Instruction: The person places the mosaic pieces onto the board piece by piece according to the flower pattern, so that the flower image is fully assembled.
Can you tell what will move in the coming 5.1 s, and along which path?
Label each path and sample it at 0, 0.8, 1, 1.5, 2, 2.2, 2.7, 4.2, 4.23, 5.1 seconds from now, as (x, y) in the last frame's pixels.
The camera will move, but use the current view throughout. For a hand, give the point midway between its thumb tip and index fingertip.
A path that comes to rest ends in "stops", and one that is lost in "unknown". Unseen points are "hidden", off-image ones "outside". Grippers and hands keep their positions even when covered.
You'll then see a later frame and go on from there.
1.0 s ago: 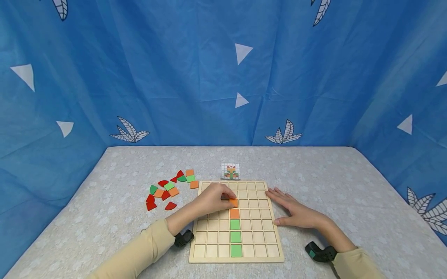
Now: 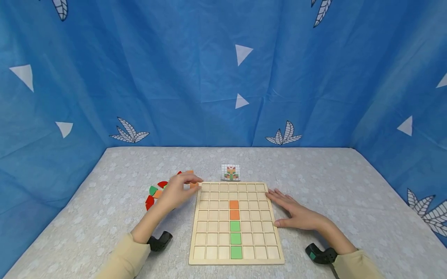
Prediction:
orange square tile: (174, 193) (174, 193) (174, 193) (175, 194) (183, 191) (192, 191) (214, 194) (224, 204) stops
left hand: (200, 187) (175, 195) (175, 195) (175, 196) (184, 194) (193, 193) (216, 197) (226, 206) (226, 206) (218, 199)

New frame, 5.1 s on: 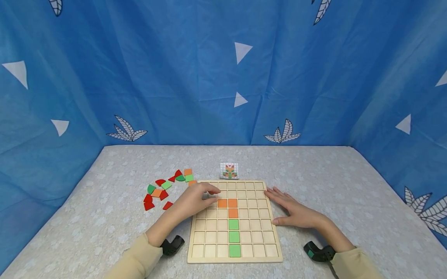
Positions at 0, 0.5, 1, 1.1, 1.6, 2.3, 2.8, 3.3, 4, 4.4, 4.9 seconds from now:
orange square tile: (192, 183) (192, 183) (192, 183) (192, 183) (193, 185) (192, 185) (201, 183) (220, 191) (242, 202) stops
left hand: (217, 198) (175, 186) (187, 185) (188, 186) (192, 186) (191, 186) (200, 185) (220, 193) (244, 204) stops

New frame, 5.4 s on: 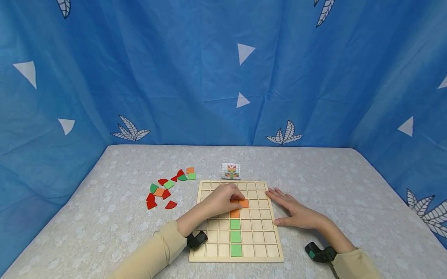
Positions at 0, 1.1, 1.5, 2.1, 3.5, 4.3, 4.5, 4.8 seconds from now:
orange square tile: (159, 192) (159, 192) (159, 192) (161, 192) (179, 187) (212, 211) (216, 218) (220, 228)
left hand: (244, 205) (174, 185) (160, 190) (159, 193) (180, 188) (214, 214) (219, 222) (223, 232)

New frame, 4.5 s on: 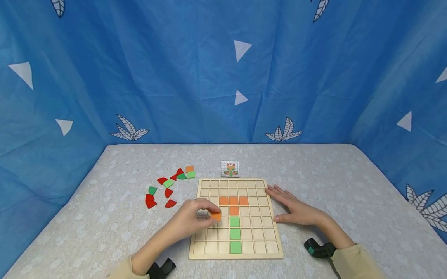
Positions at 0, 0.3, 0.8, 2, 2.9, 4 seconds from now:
orange square tile: (216, 216) (220, 226) (223, 232) stops
left hand: (218, 220) (222, 230) (227, 238) (218, 219) (188, 166) (189, 169)

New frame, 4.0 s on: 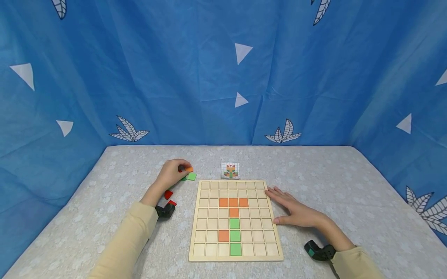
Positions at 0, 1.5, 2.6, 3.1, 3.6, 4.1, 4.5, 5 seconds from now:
orange square tile: (189, 170) (217, 190) (248, 237) stops
left hand: (189, 170) (216, 193) (250, 242) (250, 239) (251, 241) (251, 237) (218, 207) (156, 191)

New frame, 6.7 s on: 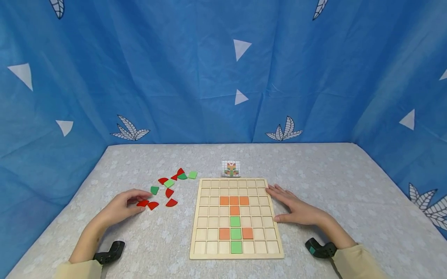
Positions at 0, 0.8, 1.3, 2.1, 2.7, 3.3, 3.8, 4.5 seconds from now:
red quarter-circle tile: (142, 203) (141, 203) (140, 203) (154, 194) (204, 199) (223, 216) (225, 222) (224, 223)
left hand: (146, 203) (144, 204) (143, 204) (152, 195) (204, 200) (225, 215) (226, 219) (225, 222)

